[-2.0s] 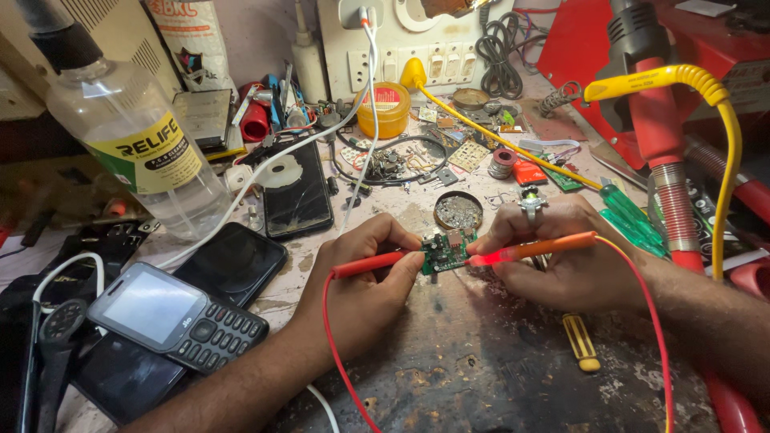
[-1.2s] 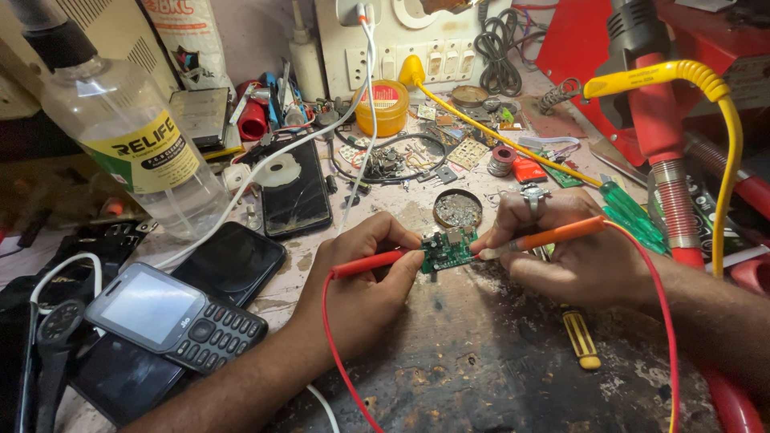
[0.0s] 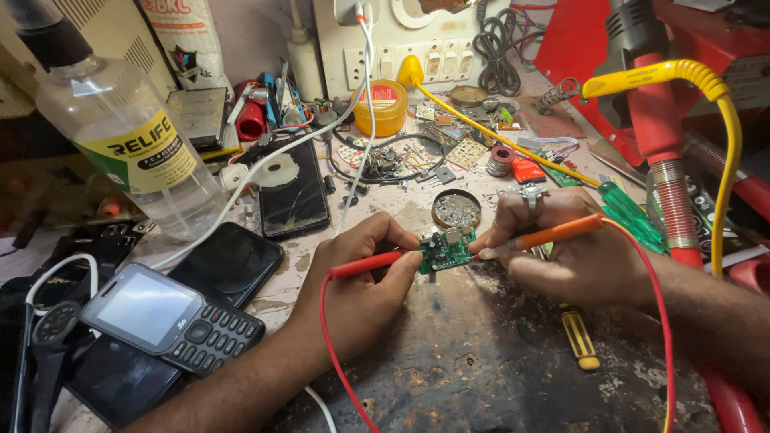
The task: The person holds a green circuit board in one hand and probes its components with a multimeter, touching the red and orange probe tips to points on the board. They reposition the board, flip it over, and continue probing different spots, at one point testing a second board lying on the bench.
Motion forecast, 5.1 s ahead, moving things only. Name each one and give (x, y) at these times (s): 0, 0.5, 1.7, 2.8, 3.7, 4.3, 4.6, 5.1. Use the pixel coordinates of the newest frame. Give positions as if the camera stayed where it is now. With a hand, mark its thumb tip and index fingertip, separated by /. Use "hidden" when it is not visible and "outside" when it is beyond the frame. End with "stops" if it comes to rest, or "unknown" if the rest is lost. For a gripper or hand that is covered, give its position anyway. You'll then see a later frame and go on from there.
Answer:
orange test probe with indicator light: (549, 236) (553, 224) (546, 250) (547, 255) (540, 254) (537, 255) (538, 257) (526, 246)
right hand: (505, 258)/(506, 255) (503, 245)/(502, 241) (497, 258)/(493, 239) (496, 261)/(493, 243) (491, 263)/(487, 245) (494, 264)/(487, 242) (490, 265)/(489, 246) (481, 258)/(473, 217)

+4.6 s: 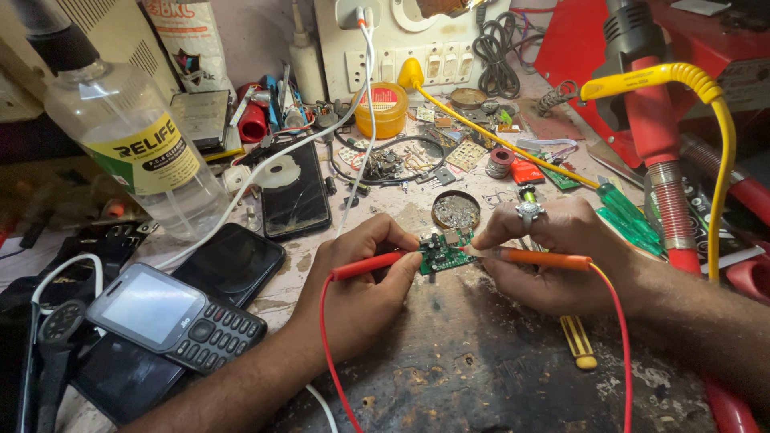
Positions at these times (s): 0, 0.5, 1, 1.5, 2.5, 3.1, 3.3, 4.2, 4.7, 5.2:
green circuit board: (445, 251) (448, 252) (459, 248) (458, 273) (472, 264) (473, 246) (473, 240) (463, 268) (461, 272) (468, 270)
red test probe: (368, 265) (370, 265) (367, 260) (381, 271) (345, 254) (389, 270) (389, 255) (381, 268) (394, 277) (394, 278)
orange test probe with indicator light: (534, 257) (523, 247) (539, 256) (530, 305) (544, 255) (546, 245) (545, 241) (549, 267) (550, 273) (555, 278)
left hand: (418, 257)/(409, 252) (418, 259)/(412, 255) (418, 244)/(408, 243) (428, 245)/(433, 250) (412, 234)/(438, 243) (409, 283)/(446, 202) (390, 265)/(428, 190) (427, 256)/(423, 249) (428, 262)/(426, 226) (430, 265)/(433, 235)
right hand: (487, 265)/(486, 247) (478, 258)/(471, 218) (485, 269)/(494, 240) (469, 320)/(483, 280) (488, 305)/(508, 223) (496, 283)/(500, 214) (493, 278)/(497, 210) (492, 302)/(496, 242) (494, 303)/(504, 257) (503, 294)/(503, 261)

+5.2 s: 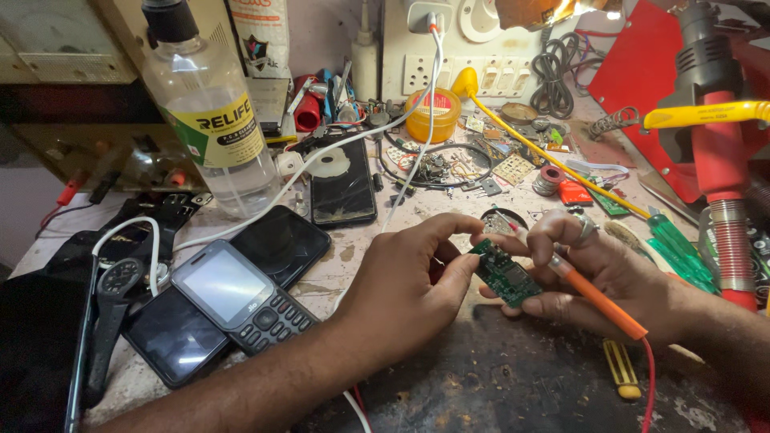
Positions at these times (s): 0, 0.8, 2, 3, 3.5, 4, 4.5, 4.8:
green circuit board: (505, 274) (501, 274) (484, 266) (490, 264) (505, 247) (503, 258) (509, 258) (509, 261)
red test probe: (433, 271) (432, 273) (452, 276) (448, 265) (454, 265) (461, 265) (467, 265) (471, 266)
orange test probe with indicator light: (594, 293) (589, 304) (566, 349) (580, 292) (601, 266) (595, 274) (585, 277) (576, 280)
left hand: (471, 262)/(476, 233) (466, 261)/(479, 239) (502, 287)/(490, 251) (514, 294)/(485, 238) (478, 257)/(477, 249) (492, 255)/(476, 237) (498, 272)/(489, 259) (494, 282)/(487, 267)
right hand: (536, 304)/(541, 271) (527, 310)/(540, 281) (519, 329)/(518, 302) (517, 314)/(522, 252) (528, 278)/(539, 234) (528, 289)/(531, 242) (520, 292)/(531, 246) (515, 298)/(525, 252)

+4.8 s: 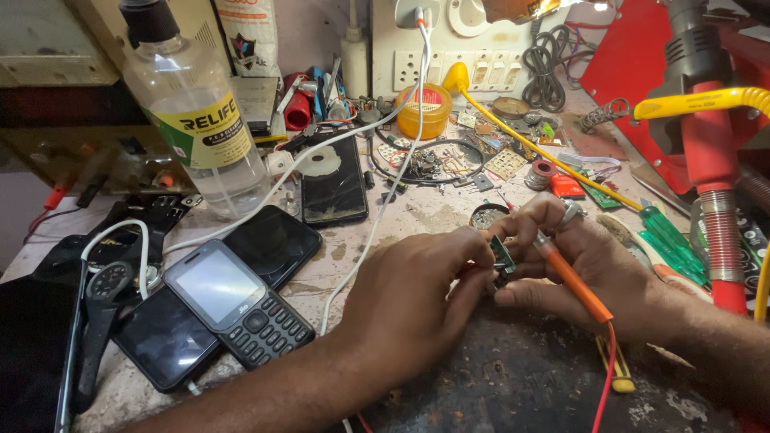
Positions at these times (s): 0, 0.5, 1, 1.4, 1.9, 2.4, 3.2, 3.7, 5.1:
green circuit board: (502, 259) (498, 256) (497, 259) (509, 263) (517, 264) (508, 267) (505, 264) (502, 262) (493, 261)
orange test probe with indicator light: (570, 277) (563, 282) (558, 290) (579, 290) (581, 291) (577, 290) (573, 291) (573, 292) (562, 294)
left hand: (486, 281)/(479, 266) (493, 287)/(480, 269) (489, 287)/(473, 272) (481, 284)/(484, 274) (497, 285)/(497, 274) (489, 286)/(489, 269) (485, 284)/(488, 270) (482, 282)/(490, 265) (508, 294)/(478, 270)
right hand: (508, 296)/(518, 248) (501, 291)/(515, 254) (497, 292)/(516, 252) (516, 300)/(525, 252) (519, 298)/(533, 254) (515, 299)/(531, 255) (510, 298)/(528, 259) (508, 296)/(526, 256) (505, 293)/(522, 259)

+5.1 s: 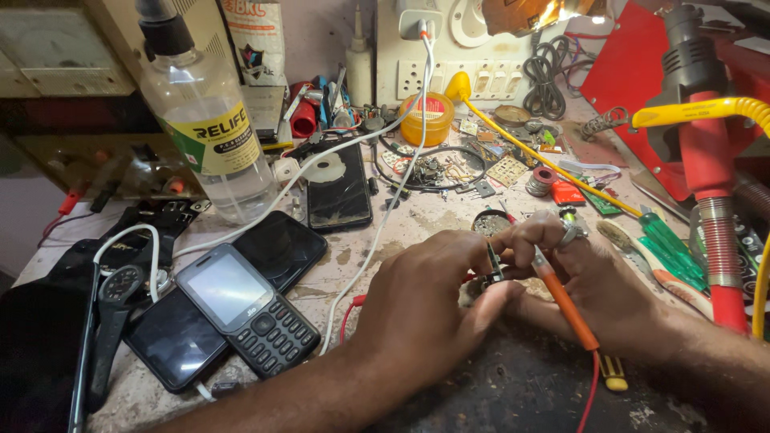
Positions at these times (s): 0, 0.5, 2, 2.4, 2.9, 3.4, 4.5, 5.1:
green circuit board: (493, 265) (491, 262) (483, 272) (483, 273) (471, 264) (465, 261) (480, 286) (478, 286)
red test probe: hidden hidden (451, 286) (449, 285) (430, 274) hidden hidden hidden
orange test probe with indicator light: (562, 297) (562, 300) (555, 313) (560, 305) (642, 234) (634, 248) (596, 275) (587, 275)
left hand: (508, 296)/(479, 273) (505, 288)/(485, 261) (501, 291)/(504, 248) (500, 292)/(502, 254) (478, 280)/(472, 236) (444, 254)/(453, 216) (456, 277)/(471, 239) (453, 274)/(467, 238)
right hand: (506, 296)/(522, 263) (503, 298)/(525, 267) (495, 304)/(523, 272) (497, 317)/(518, 266) (590, 206)/(537, 216) (575, 245)/(578, 213) (567, 290)/(563, 262) (558, 291)/(554, 261)

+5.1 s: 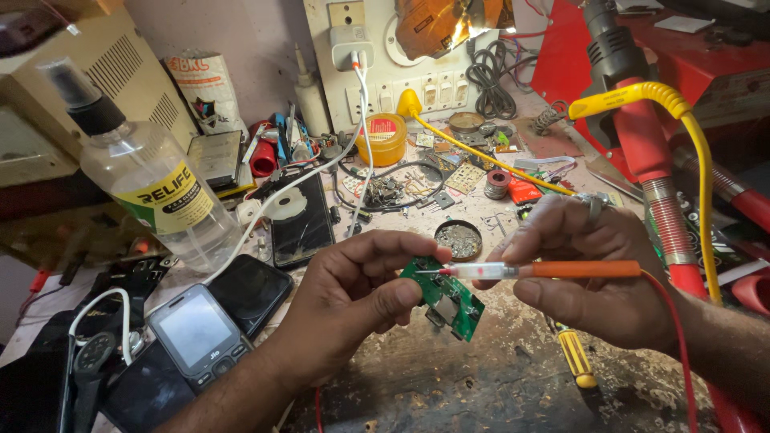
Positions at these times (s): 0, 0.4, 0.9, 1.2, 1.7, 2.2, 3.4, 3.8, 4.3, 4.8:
orange test probe with indicator light: (553, 269) (554, 271) (553, 272) (553, 274) (563, 273) (561, 282) (551, 287) (557, 279) (554, 282) (585, 257)
right hand: (528, 289)/(520, 260) (527, 290)/(521, 264) (528, 292)/(519, 264) (528, 295)/(522, 265) (528, 296)/(527, 268) (526, 304)/(525, 276) (518, 309)/(517, 276) (522, 297)/(520, 268) (522, 300)/(520, 268) (542, 276)/(544, 248)

